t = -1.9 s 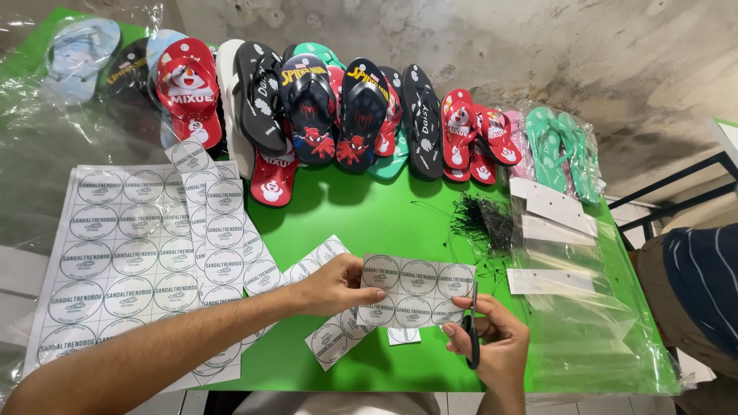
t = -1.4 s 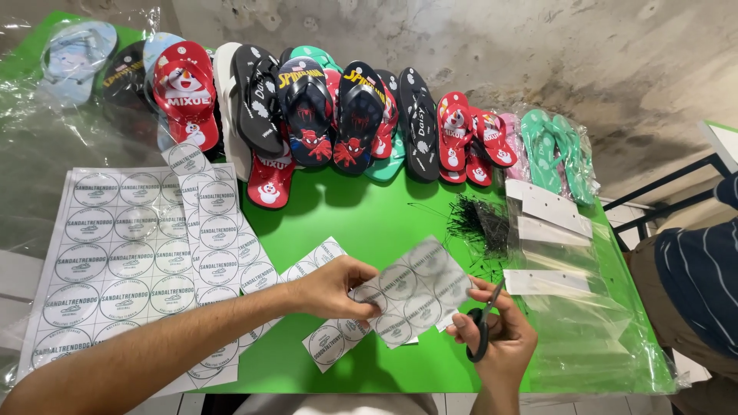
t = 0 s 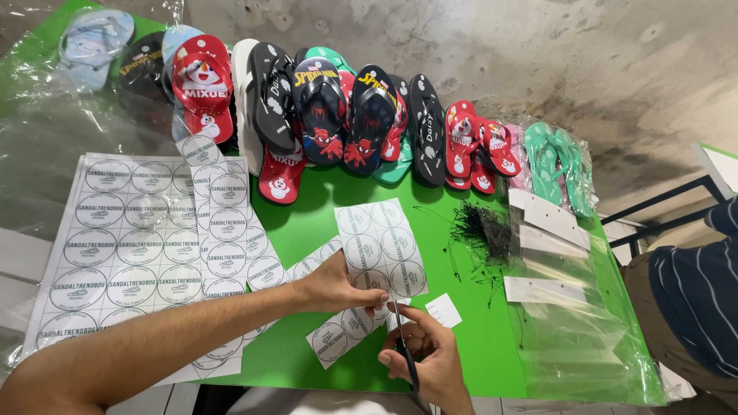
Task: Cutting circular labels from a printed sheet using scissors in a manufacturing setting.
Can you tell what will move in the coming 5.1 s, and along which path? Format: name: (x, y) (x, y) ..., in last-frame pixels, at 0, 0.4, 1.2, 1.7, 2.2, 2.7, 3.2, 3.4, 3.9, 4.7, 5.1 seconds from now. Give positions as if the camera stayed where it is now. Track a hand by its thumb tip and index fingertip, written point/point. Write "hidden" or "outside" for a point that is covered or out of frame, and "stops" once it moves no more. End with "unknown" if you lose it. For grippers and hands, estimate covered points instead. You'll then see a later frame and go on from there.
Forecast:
right hand: (380, 353)/(390, 307) (379, 355)/(390, 306) (379, 353)/(388, 309) (378, 354)/(386, 310) (379, 352)/(387, 307) (379, 351)/(388, 306) (381, 350)/(386, 310) (380, 352)/(386, 308) (379, 354)/(382, 320) (378, 354)/(385, 333) (375, 354)/(387, 342)

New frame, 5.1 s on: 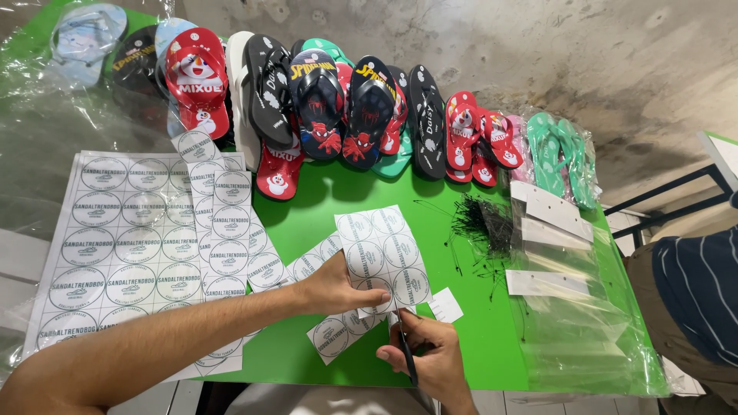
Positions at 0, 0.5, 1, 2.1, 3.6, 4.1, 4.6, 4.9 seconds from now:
left hand: (393, 295)/(394, 288) (390, 295)/(396, 281) (390, 297)/(399, 275) (392, 304)/(399, 282) (393, 298)/(396, 285) (394, 301)/(401, 282) stops
right hand: (375, 351)/(387, 338) (376, 350)/(385, 333) (375, 353)/(391, 345) (375, 354)/(397, 351) (378, 354)/(396, 334) (376, 355)/(394, 338) stops

